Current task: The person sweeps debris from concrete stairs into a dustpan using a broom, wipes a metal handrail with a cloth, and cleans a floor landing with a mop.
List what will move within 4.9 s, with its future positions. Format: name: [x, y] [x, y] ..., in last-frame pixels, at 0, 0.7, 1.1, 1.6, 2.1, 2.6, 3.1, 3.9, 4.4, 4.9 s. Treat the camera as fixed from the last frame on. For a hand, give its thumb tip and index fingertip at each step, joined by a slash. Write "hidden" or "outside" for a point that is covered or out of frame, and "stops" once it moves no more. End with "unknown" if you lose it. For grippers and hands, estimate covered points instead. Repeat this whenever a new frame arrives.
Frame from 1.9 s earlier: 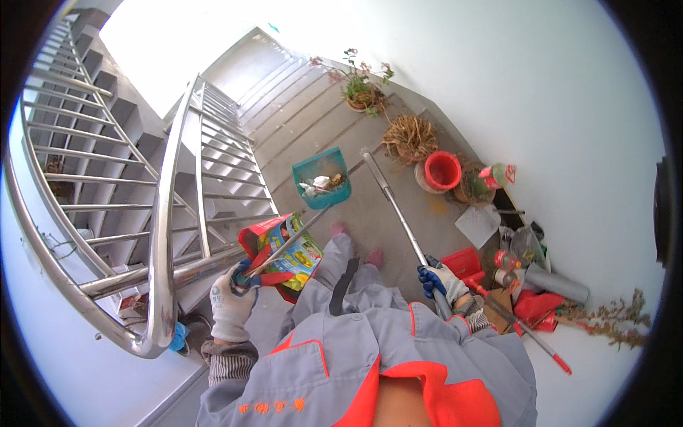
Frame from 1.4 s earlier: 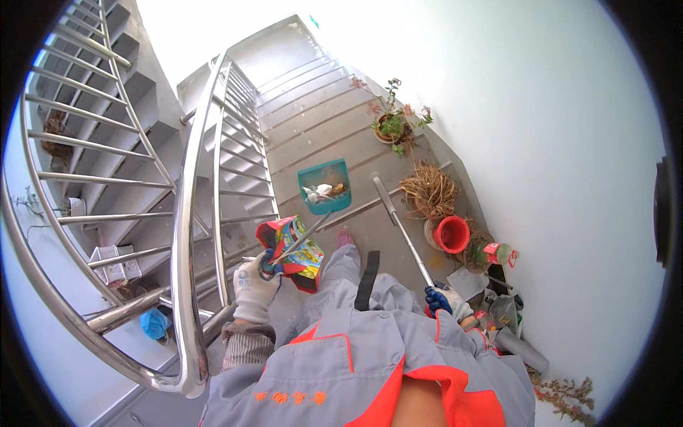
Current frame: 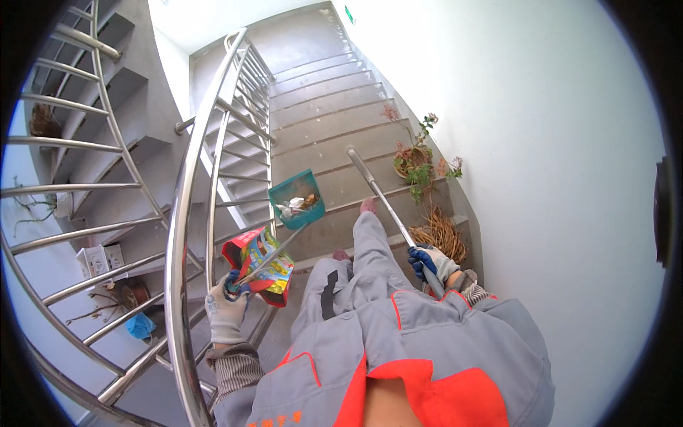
grey broom with metal handle: [392, 211] [380, 135] [389, 123] [412, 124] [411, 124] [406, 139] [401, 141] [391, 146] [404, 116] [396, 109]
teal long-handled dustpan: [297, 202] [317, 116] [356, 106] [404, 107] [402, 106] [403, 104] [403, 101] [397, 100] [396, 94] [376, 83]
colorful bag with red handles: [259, 266] [286, 156] [330, 128] [385, 114] [394, 111] [399, 114] [401, 110] [398, 110] [384, 99] [361, 91]
left hand: [248, 289]/[236, 273] [270, 168]/[266, 153] [321, 138]/[319, 127] [381, 125]/[379, 120] [390, 121]/[389, 120] [398, 126]/[397, 125] [401, 121]/[401, 122] [399, 121]/[399, 122] [375, 105]/[376, 104] [355, 95]/[356, 92]
right hand: [409, 248]/[412, 250] [388, 160]/[389, 161] [387, 141]/[386, 140] [405, 133]/[408, 133] [404, 134]/[405, 136] [402, 145]/[402, 146] [395, 146]/[395, 149] [393, 155]/[392, 158] [402, 131]/[402, 133] [393, 117]/[391, 121]

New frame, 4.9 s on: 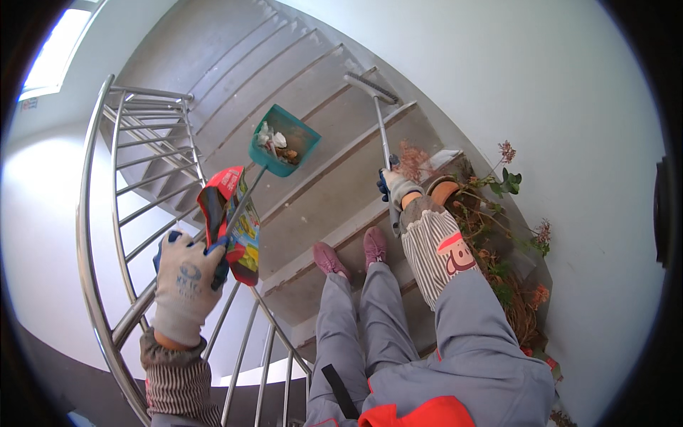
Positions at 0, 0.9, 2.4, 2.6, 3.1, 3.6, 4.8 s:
grey broom with metal handle: [384, 141] [380, 142] [382, 184] [412, 188] [419, 214] [391, 256] [393, 242]
teal long-handled dustpan: [283, 143] [299, 133] [320, 148] [347, 160] [424, 203] [435, 201] [417, 232]
colorful bag with red handles: [232, 224] [288, 154] [267, 198] [262, 232] [354, 278] [422, 245] [391, 267]
left hand: [216, 273]/[214, 256] [263, 196]/[264, 188] [230, 270]/[231, 252] [226, 336]/[227, 311] [336, 346]/[343, 330] [405, 315]/[404, 306] [364, 332]/[360, 325]
right hand: [380, 168]/[378, 179] [378, 165]/[379, 162] [374, 260]/[384, 247] [392, 249]/[408, 233] [404, 248]/[407, 238] [398, 299]/[399, 287] [385, 275]/[390, 266]

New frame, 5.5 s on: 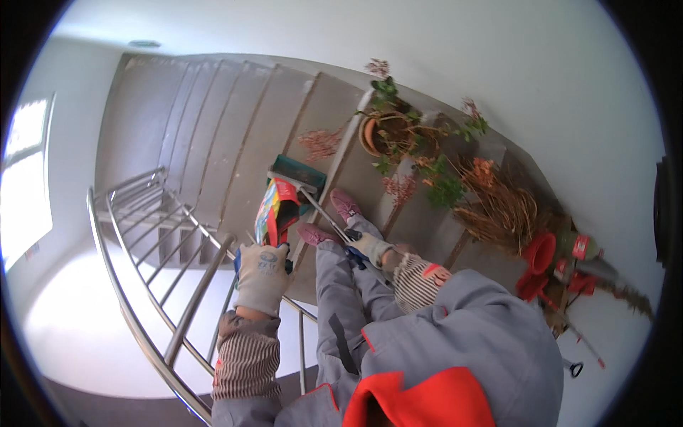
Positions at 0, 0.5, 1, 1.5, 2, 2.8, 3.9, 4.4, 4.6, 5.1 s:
grey broom with metal handle: [326, 216] [327, 265] [250, 321] outside outside hidden [290, 401] [259, 398] [270, 382] [253, 399]
teal long-handled dustpan: [296, 179] [229, 278] [223, 387] outside outside [309, 422] [291, 405] [241, 388] [229, 363] [246, 385]
colorful bag with red handles: [276, 213] [249, 317] [269, 416] outside outside [316, 421] [290, 404] [234, 385] [232, 361] [237, 383]
small whitish cloth: hidden hidden hidden hidden hidden hidden outside [173, 402] [151, 372] outside
left hand: [283, 267]/[281, 260] [271, 356]/[264, 342] [297, 425]/[283, 417] outside outside outside outside [180, 392]/[164, 385] [161, 362]/[149, 351] outside
right hand: [344, 245]/[345, 248] [385, 300]/[383, 298] [345, 350]/[340, 341] outside outside [345, 402]/[331, 397] [305, 404]/[291, 402] [264, 396]/[246, 388] [271, 378]/[250, 368] [262, 392]/[242, 384]

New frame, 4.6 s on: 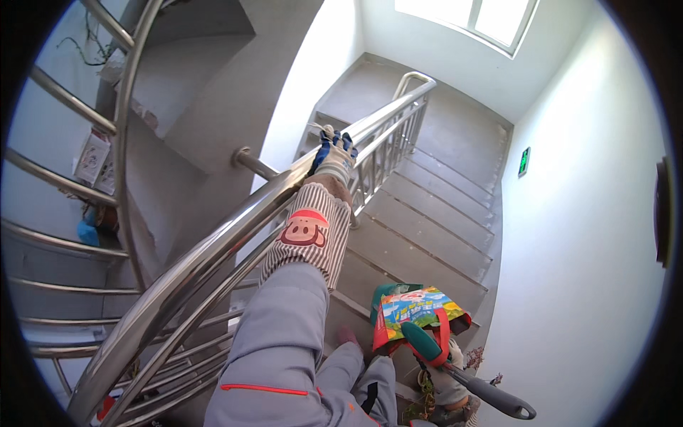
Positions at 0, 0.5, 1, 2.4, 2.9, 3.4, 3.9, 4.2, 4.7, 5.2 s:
grey broom with metal handle: [454, 370] [469, 370] [413, 396] outside hidden hidden hidden hidden hidden hidden
teal long-handled dustpan: [397, 302] [406, 334] [329, 392] outside hidden hidden hidden hidden hidden hidden
colorful bag with red handles: [419, 318] [429, 336] [366, 380] outside hidden hidden hidden hidden hidden hidden
small whitish cloth: [323, 130] [196, 222] hidden hidden hidden hidden hidden hidden hidden hidden
left hand: [345, 165]/[355, 149] [224, 269]/[216, 229] unknown
right hand: [421, 359]/[430, 342] [431, 361]/[439, 345] [402, 398]/[402, 379] outside unknown

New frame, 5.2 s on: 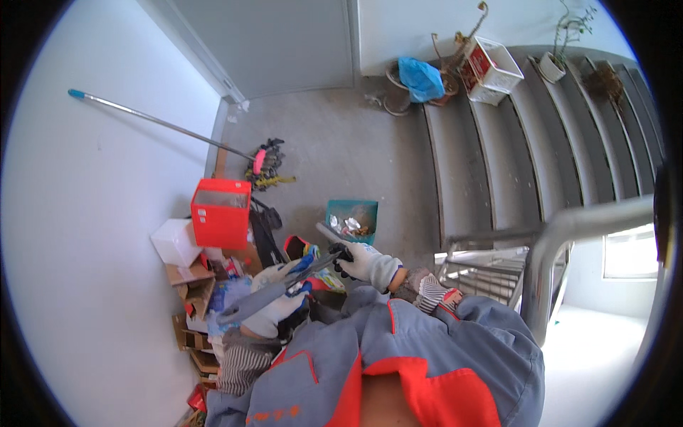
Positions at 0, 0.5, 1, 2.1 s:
grey broom with metal handle: [318, 265] [265, 139] [236, 96] [277, 139]
teal long-handled dustpan: [352, 221] [280, 97] [237, 77] [242, 142]
colorful bag with red handles: [309, 262] [256, 135] [228, 94] [272, 144]
string mop with pink collar: [181, 129] [181, 129] [181, 129] [230, 105]
left hand: [305, 290]/[303, 261] [254, 153]/[249, 134] [236, 102]/[237, 99] [291, 135]/[281, 146]
right hand: [335, 263]/[330, 248] [287, 122]/[283, 119] [230, 75]/[232, 75] [218, 121]/[225, 120]

